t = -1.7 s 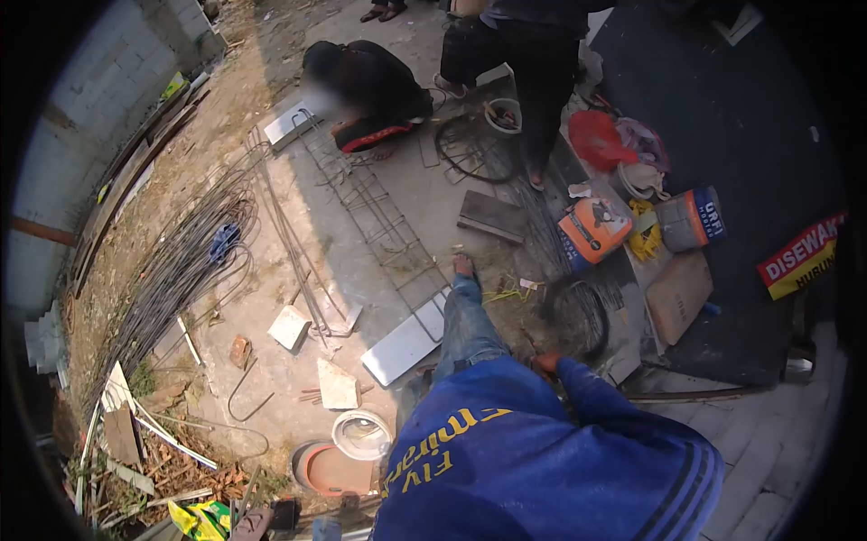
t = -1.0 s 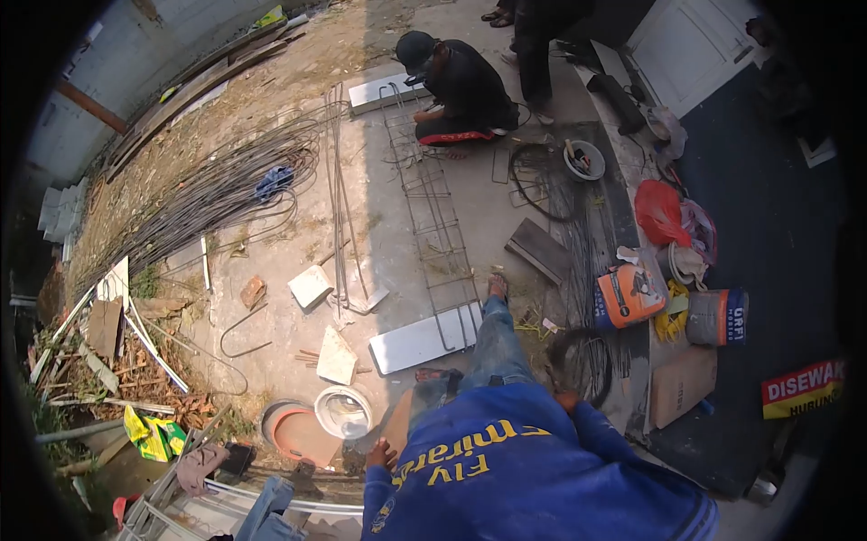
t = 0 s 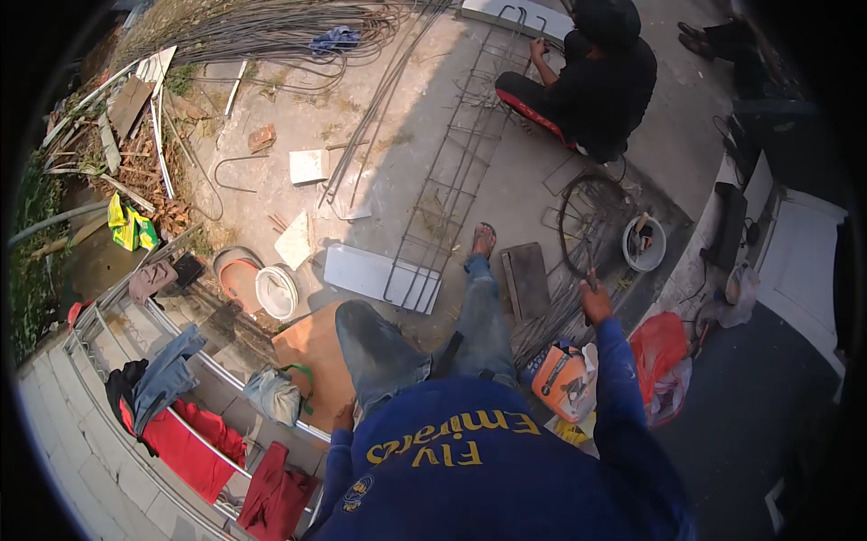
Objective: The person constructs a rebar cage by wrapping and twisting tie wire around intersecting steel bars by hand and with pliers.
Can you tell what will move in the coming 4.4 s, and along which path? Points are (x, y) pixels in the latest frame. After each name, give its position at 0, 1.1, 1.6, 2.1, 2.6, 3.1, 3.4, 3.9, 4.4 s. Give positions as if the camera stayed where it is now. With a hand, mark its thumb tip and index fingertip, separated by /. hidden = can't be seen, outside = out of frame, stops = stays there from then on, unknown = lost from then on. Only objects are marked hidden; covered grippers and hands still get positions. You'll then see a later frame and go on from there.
steel tie-wire pliers: (592, 277) (580, 239) (549, 179) hidden hidden hidden hidden hidden (510, 190)
dark wooden block: (524, 280) (524, 280) (524, 280) (524, 280) (527, 261) (515, 246) (512, 242) (512, 242) hidden
left hand: (356, 403)/(353, 402) (449, 398)/(446, 400) (411, 312)/(413, 315) (475, 282)/(476, 289) (517, 271)/(522, 276) (495, 277)/(500, 283) (460, 294)/(465, 297) (399, 280)/(400, 281) (419, 185)/(414, 186)
right hand: (582, 283)/(584, 288) (581, 252)/(594, 252) (549, 193)/(560, 194) (475, 213)/(483, 212) (499, 226)/(506, 225) (519, 205)/(523, 203) (519, 194)/(521, 191) (472, 173)/(472, 167) (435, 178)/(438, 178)

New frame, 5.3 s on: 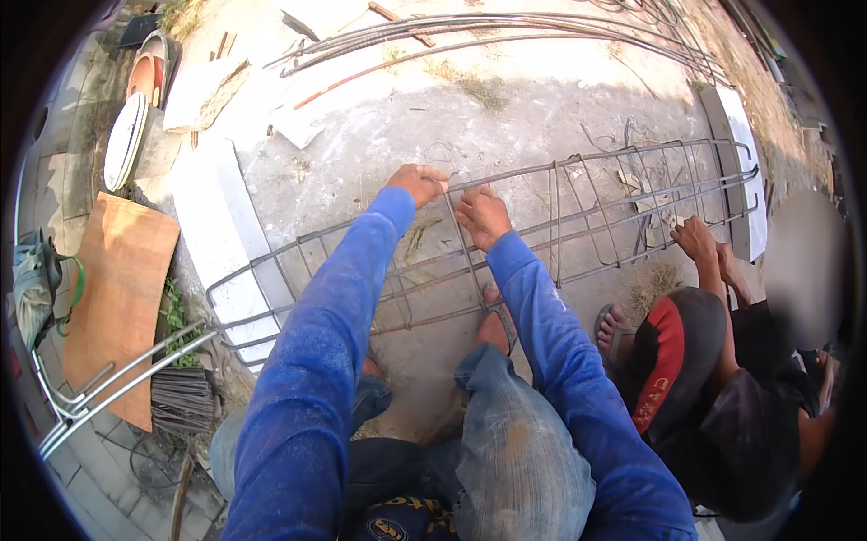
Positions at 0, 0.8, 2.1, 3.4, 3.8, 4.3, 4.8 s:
short piece of tie wire: hidden hidden hidden (444, 250) (440, 285) (435, 285) (423, 280)
left hand: (446, 188)/(444, 182) (436, 188)/(437, 182) (441, 189)/(439, 183) (439, 250)/(429, 242) (409, 282)/(415, 270) (388, 278)/(406, 271) (383, 280)/(398, 271)
right hand: (469, 183)/(467, 186) (464, 186)/(471, 182) (425, 239)/(430, 238) (463, 254)/(460, 251) (471, 297)/(447, 300) (467, 304)/(448, 307) (453, 296)/(442, 278)

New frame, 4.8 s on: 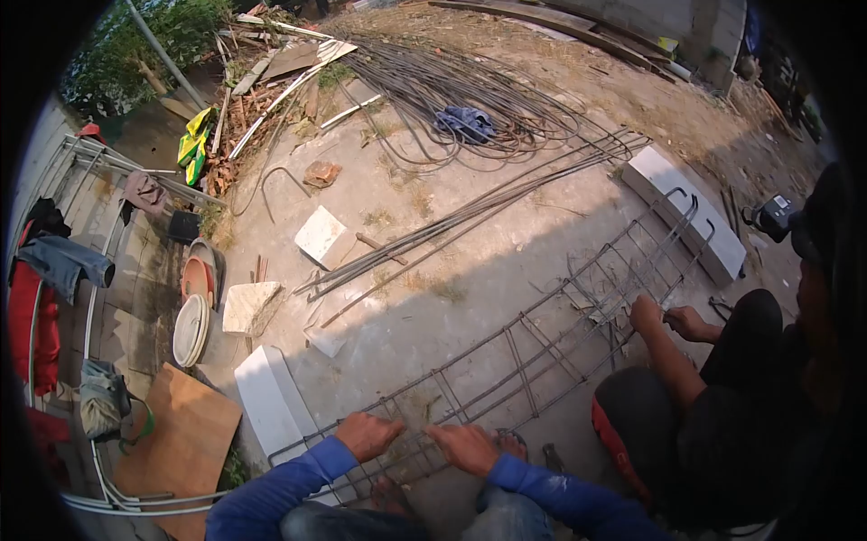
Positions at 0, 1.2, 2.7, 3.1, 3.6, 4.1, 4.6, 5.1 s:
short piece of tie wire: (415, 431) (440, 368) (435, 371) (434, 367) (435, 370) (438, 367) hidden hidden
left hand: (387, 434)/(396, 428) (432, 366)/(430, 375) (429, 369)/(434, 371) (433, 366)/(437, 370) (432, 367)/(435, 372) stops
right hand: (437, 439)/(429, 429) (470, 365)/(464, 359) (441, 386)/(439, 375) (445, 374)/(443, 370) (439, 369)/(442, 368) (440, 363)/(444, 361) (424, 350)/(429, 347) (420, 366)/(422, 363)

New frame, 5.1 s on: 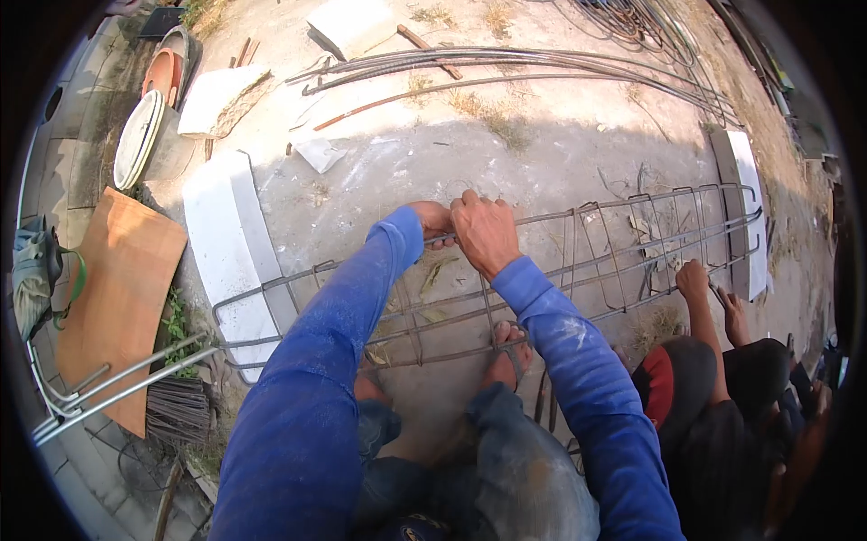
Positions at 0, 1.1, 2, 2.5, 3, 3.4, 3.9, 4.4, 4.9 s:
steel tie-wire pliers: (545, 396) (545, 396) (545, 396) (545, 396) (545, 396) (545, 396) (550, 386) (562, 385) (510, 204)
left hand: (471, 226)/(462, 238) (469, 226)/(464, 232) (475, 228)/(465, 234) (468, 233)/(467, 226) (464, 239)/(464, 225) (472, 241)/(469, 224) (465, 238)/(468, 223) (456, 244)/(468, 220) (464, 239)/(469, 223)
right hand: (462, 221)/(464, 217) (456, 287)/(469, 260) (490, 237)/(500, 221) (482, 227)/(482, 226) (481, 224)/(484, 224) (483, 233)/(488, 224) (533, 414)/(562, 396) (562, 422)/(562, 401) (559, 193)/(514, 180)

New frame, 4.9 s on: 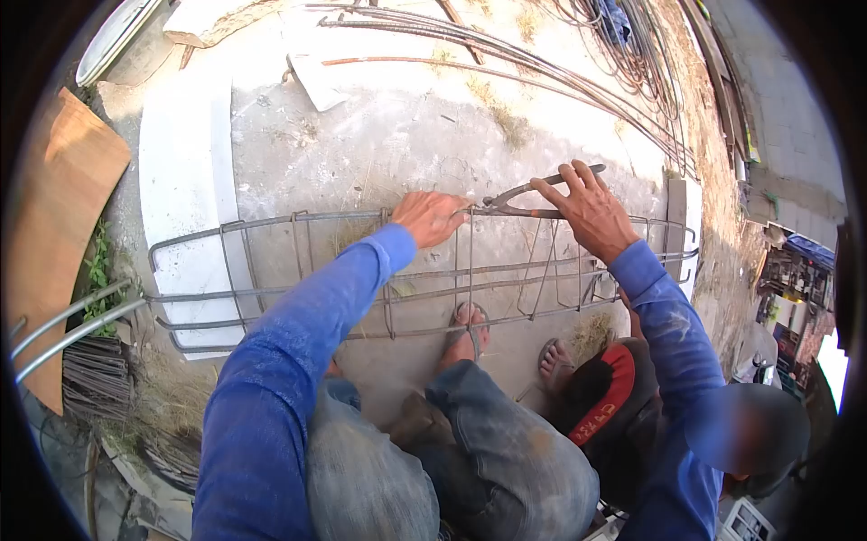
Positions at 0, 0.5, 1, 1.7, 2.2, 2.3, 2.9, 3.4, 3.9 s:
steel tie-wire pliers: (534, 197) (525, 192) (523, 186) (509, 172) (504, 183) (502, 189) stops
right hand: (572, 200)/(539, 177) (558, 182)/(522, 171) (569, 180)/(525, 160) (552, 160)/(503, 151) (535, 161)/(502, 162) (538, 170)/(515, 166) (534, 194)/(528, 165) (518, 178)/(550, 191) (545, 197)/(536, 168)

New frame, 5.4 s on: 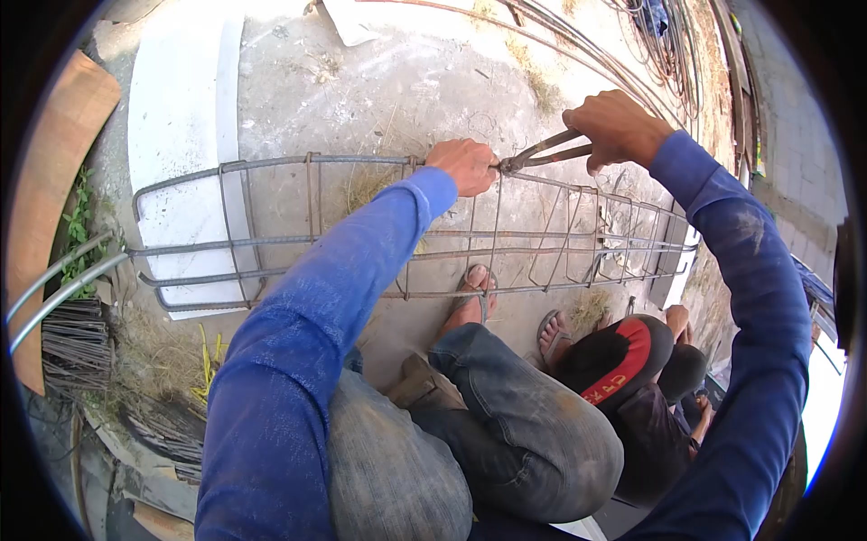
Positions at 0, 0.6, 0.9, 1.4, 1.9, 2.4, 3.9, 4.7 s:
steel tie-wire pliers: (545, 151) (543, 149) (548, 155) (549, 154) (550, 162) (549, 169) (514, 374) (507, 367)
left hand: (491, 178)/(488, 167) (493, 177)/(488, 166) (493, 177)/(489, 165) (493, 177)/(490, 165) (493, 175)/(489, 164) (495, 177)/(493, 166) (179, 359)/(167, 330) (236, 398)/(225, 375)
right hand: (596, 162)/(592, 134) (582, 141)/(582, 114) (583, 162)/(605, 162) (599, 160)/(591, 131) (598, 176)/(585, 145) (589, 165)/(587, 169) (497, 396)/(518, 380) (492, 383)/(504, 370)

